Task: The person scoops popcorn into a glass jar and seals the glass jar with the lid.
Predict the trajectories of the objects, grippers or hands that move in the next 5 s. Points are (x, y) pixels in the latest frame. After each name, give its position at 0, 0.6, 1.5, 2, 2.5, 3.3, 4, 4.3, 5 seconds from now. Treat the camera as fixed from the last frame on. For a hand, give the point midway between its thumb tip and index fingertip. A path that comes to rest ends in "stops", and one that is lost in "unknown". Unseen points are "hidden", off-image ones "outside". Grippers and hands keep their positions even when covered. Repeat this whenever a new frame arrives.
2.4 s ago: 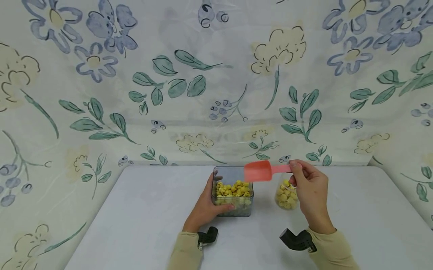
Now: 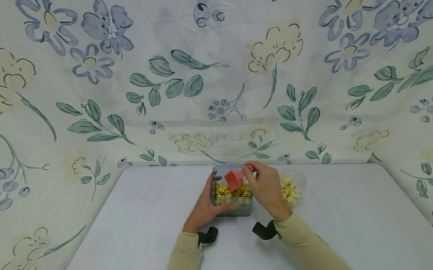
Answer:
right hand: (232, 166) (226, 168) (230, 171) (232, 170) (228, 175) (235, 169) (241, 166) stops

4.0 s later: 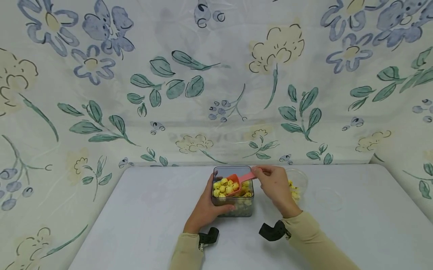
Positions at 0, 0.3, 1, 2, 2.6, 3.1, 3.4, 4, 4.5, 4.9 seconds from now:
right hand: (241, 167) (240, 167) (242, 168) (247, 169) (253, 170) (256, 172) (256, 173) (256, 178) stops

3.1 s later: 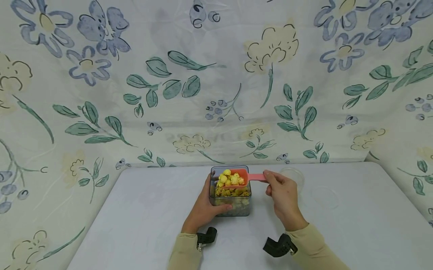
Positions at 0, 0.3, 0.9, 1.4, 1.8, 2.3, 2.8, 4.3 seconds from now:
pink plastic scoop: (238, 178) (238, 179) (238, 181) (238, 180) (238, 180) (241, 178) (246, 176) (271, 174)
right hand: (253, 171) (253, 173) (253, 177) (253, 177) (254, 176) (257, 174) (262, 170) (288, 169)

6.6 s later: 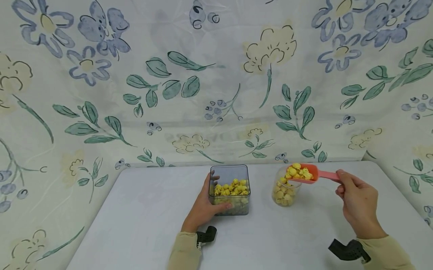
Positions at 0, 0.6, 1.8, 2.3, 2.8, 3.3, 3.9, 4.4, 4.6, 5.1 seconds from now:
pink plastic scoop: (308, 173) (311, 175) (314, 174) (314, 172) (311, 169) (300, 167) (282, 167) (265, 167) (259, 168) (247, 171)
right hand: (325, 169) (329, 168) (334, 164) (333, 162) (332, 160) (318, 159) (299, 156) (281, 155) (275, 154) (258, 156)

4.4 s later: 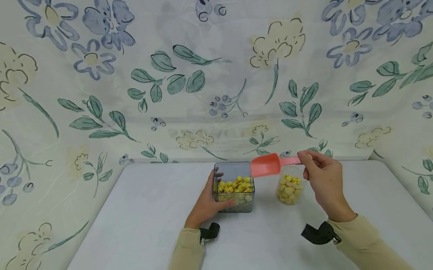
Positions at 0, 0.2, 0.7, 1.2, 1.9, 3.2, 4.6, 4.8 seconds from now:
pink plastic scoop: (270, 165) (264, 165) (252, 168) (244, 172) (239, 176) (235, 180) (234, 182) (233, 183)
right hand: (287, 152) (281, 151) (263, 154) (250, 155) (238, 160) (225, 166) (226, 171) (223, 172)

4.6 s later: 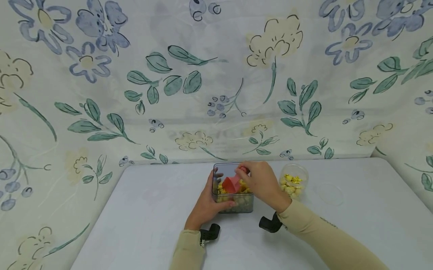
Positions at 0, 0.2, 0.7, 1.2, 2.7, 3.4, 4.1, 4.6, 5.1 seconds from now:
right hand: (224, 172) (222, 173) (222, 174) (224, 173) (226, 173) (229, 173) (238, 168) (244, 167) (248, 167)

